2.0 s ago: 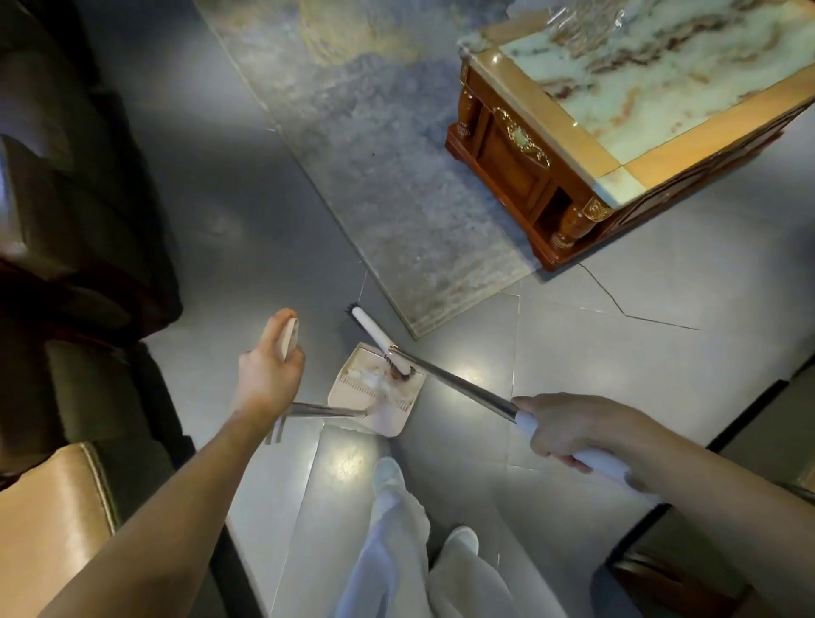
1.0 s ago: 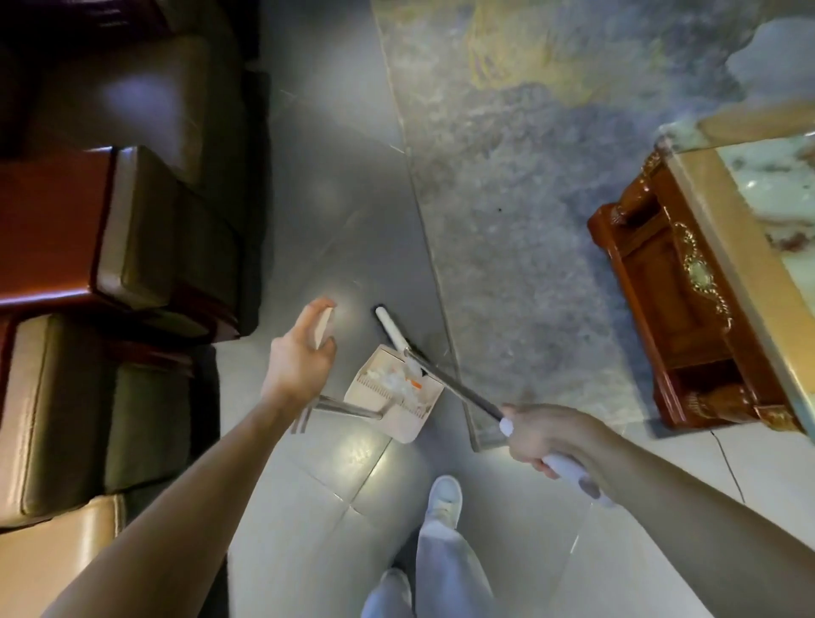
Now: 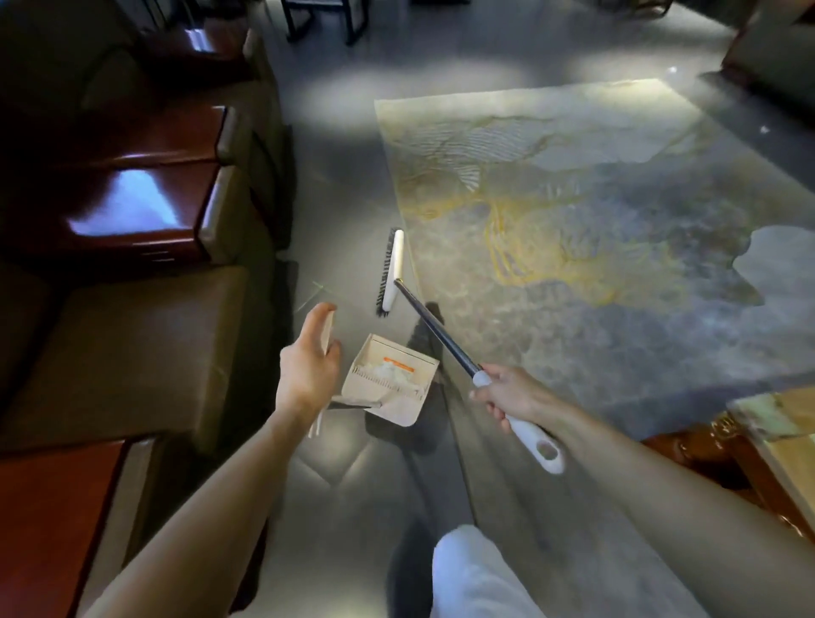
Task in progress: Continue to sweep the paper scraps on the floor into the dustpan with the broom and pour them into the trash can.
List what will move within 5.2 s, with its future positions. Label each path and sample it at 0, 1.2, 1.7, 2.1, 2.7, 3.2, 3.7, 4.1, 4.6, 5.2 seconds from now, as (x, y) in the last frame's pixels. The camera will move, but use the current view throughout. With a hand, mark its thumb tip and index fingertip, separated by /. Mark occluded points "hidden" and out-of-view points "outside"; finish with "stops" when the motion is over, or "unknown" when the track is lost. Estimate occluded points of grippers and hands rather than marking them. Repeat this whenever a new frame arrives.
white broom with metal shaft: (433, 326) (366, 16) outside outside outside outside outside outside outside outside
beige long-handled dustpan: (390, 381) (345, 21) outside outside outside outside outside outside outside outside
bunch of white paper scraps: (388, 373) (346, 19) outside outside outside outside outside outside outside outside
left hand: (332, 336)/(329, 301) (325, 1)/outside outside outside outside outside outside outside outside outside
right hand: (473, 396)/(462, 379) (379, 31)/(385, 32) outside outside outside outside outside outside outside outside

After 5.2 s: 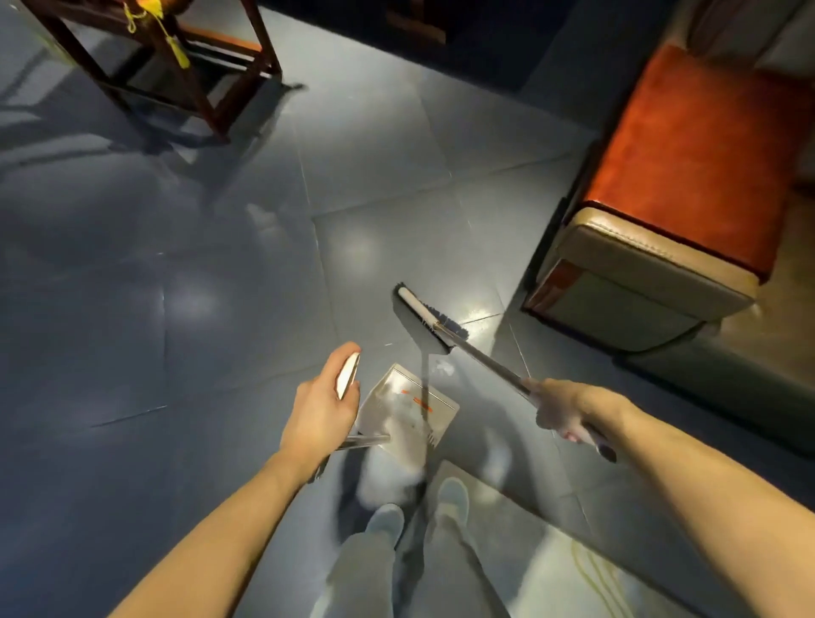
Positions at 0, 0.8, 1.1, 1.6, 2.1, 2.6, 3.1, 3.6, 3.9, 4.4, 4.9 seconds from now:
white broom with metal shaft: (478, 354) (496, 469) (481, 491) (651, 567) outside outside outside outside outside hidden hidden
beige long-handled dustpan: (405, 418) (388, 465) (399, 465) (528, 469) outside outside outside outside outside outside hidden
bunch of white paper scraps: (407, 403) (400, 456) (409, 456) (546, 466) outside outside outside outside outside outside hidden
left hand: (350, 380)/(358, 348) (366, 391)/(383, 360) (375, 387)/(393, 358) (506, 404)/(542, 385) outside outside outside outside outside unknown
right hand: (557, 417)/(524, 390) (555, 595)/(532, 524) (557, 617)/(527, 552) outside outside outside outside outside outside unknown

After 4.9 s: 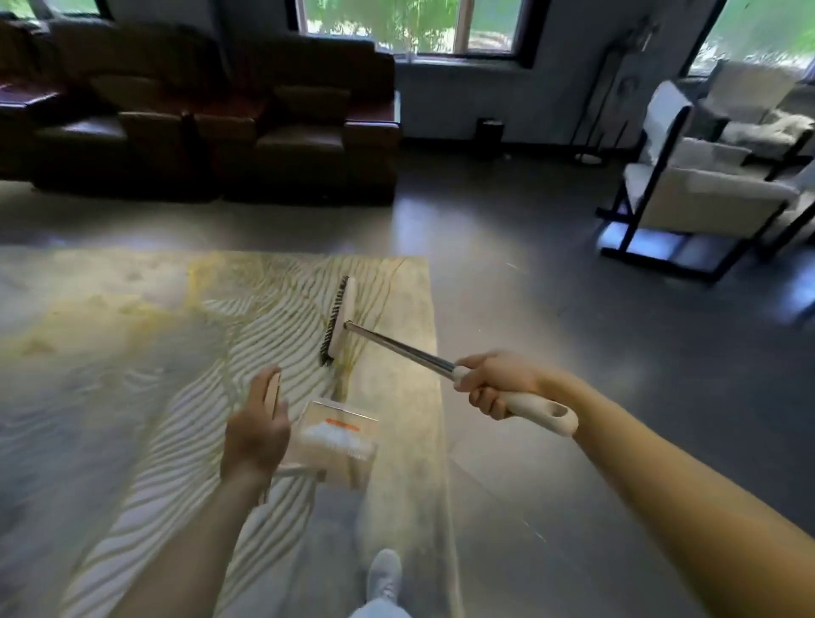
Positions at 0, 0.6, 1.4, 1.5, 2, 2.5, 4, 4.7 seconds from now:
white broom with metal shaft: (397, 347) (517, 169) (521, 101) (524, 104) (538, 88) (542, 82) (535, 83) (532, 81)
beige long-handled dustpan: (332, 445) (457, 222) (487, 120) (492, 115) (517, 92) (524, 85) (516, 81) (514, 82)
bunch of white paper scraps: (335, 437) (459, 219) (489, 118) (493, 114) (518, 92) (525, 85) (516, 81) (514, 82)
left hand: (281, 402)/(275, 370) (434, 193)/(433, 178) (480, 101)/(479, 93) (485, 97)/(484, 89) (505, 79)/(506, 72) (518, 75)/(517, 69) (508, 78)/(508, 75) (506, 78)/(506, 75)
right hand: (457, 387)/(446, 384) (528, 197)/(531, 190) (529, 114)/(534, 108) (531, 113)/(533, 117) (544, 93)/(545, 97) (549, 85)/(551, 89) (544, 81)/(542, 85) (545, 77)/(541, 81)

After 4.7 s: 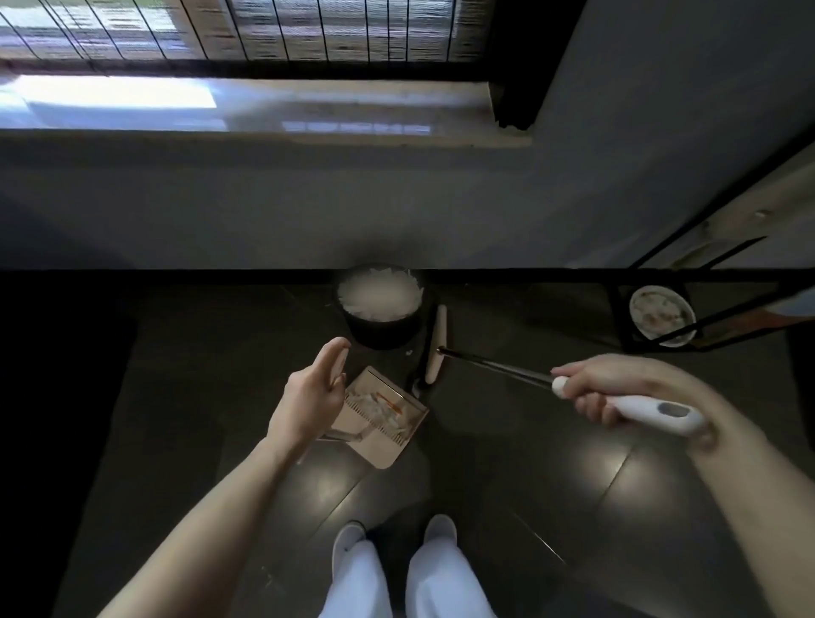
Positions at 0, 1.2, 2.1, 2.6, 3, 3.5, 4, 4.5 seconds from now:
white broom with metal shaft: (494, 367) (436, 440) (404, 510) (396, 470) (381, 459) (381, 413) (357, 420) (278, 399)
beige long-handled dustpan: (378, 418) (332, 465) (257, 499) (256, 518) (270, 501) (266, 482) (267, 457) (195, 438)
bunch of white paper scraps: (378, 410) (341, 453) (270, 484) (269, 501) (283, 484) (275, 466) (272, 443) (201, 427)
small white paper scrap: (445, 325) (445, 325) (445, 325) (445, 325) (317, 442) (306, 433) (309, 416) hidden
left hand: (339, 376)/(346, 340) (293, 403)/(300, 368) (208, 446)/(210, 407) (218, 457)/(222, 420) (217, 451)/(212, 416) (195, 452)/(190, 416) (189, 427)/(183, 394) (123, 406)/(116, 372)
right hand: (566, 396)/(544, 372) (502, 493)/(488, 467) (458, 565)/(448, 534) (424, 525)/(423, 489) (437, 508)/(420, 467) (455, 442)/(429, 402) (421, 466)/(396, 429) (355, 435)/(337, 390)

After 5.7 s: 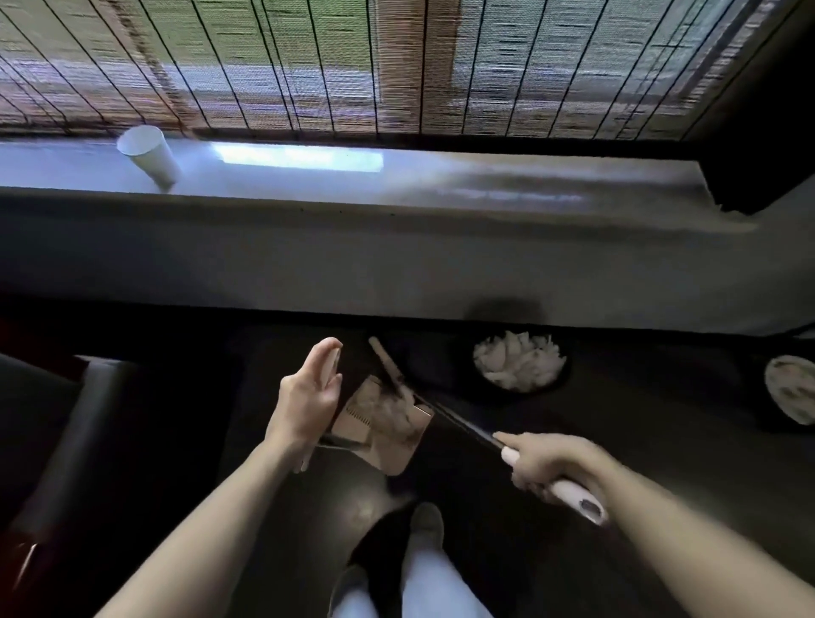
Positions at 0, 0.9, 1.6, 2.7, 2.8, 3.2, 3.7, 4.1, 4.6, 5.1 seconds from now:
white broom with metal shaft: (448, 415) outside outside outside outside outside outside outside outside outside
beige long-handled dustpan: (382, 426) (325, 596) outside outside (632, 599) (654, 575) (656, 603) outside (651, 600) outside
bunch of white paper scraps: (391, 413) (387, 409) (457, 340) (529, 352) (529, 348) (533, 345) (524, 345) (525, 367) stops
left hand: (335, 375)/(336, 341) (271, 543)/(273, 501) outside outside outside outside outside outside outside outside
right hand: (524, 477)/(493, 433) outside outside outside outside outside outside outside outside outside

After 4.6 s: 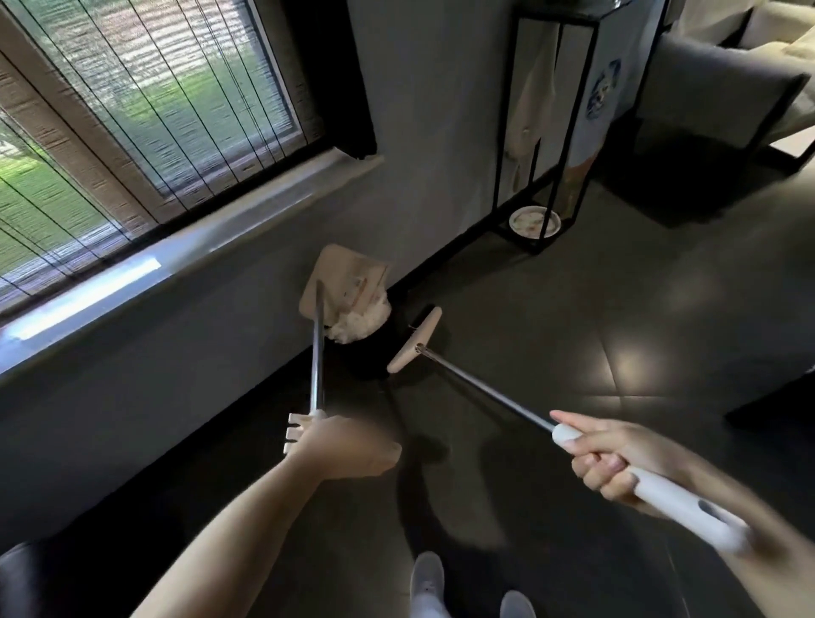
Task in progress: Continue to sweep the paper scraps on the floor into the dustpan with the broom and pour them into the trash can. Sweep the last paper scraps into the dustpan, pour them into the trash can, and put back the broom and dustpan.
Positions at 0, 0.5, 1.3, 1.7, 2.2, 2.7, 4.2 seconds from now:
white broom with metal shaft: (486, 389) (493, 379) (523, 381) (529, 349) (499, 293) (456, 223) (464, 304)
beige long-handled dustpan: (344, 285) (324, 266) (341, 315) (419, 428) (441, 362) (432, 289) (411, 328)
left hand: (395, 452)/(371, 428) (374, 427)/(330, 418) (348, 309)/(326, 333) (335, 355)/(309, 303) (394, 331)/(375, 294) (383, 300)/(371, 260) (376, 307)/(362, 284)
right hand: (565, 447)/(542, 411) (573, 429)/(549, 396) (601, 419)/(574, 392) (602, 383)/(576, 358) (546, 312)/(532, 296) (490, 223)/(479, 221) (517, 288)/(492, 299)

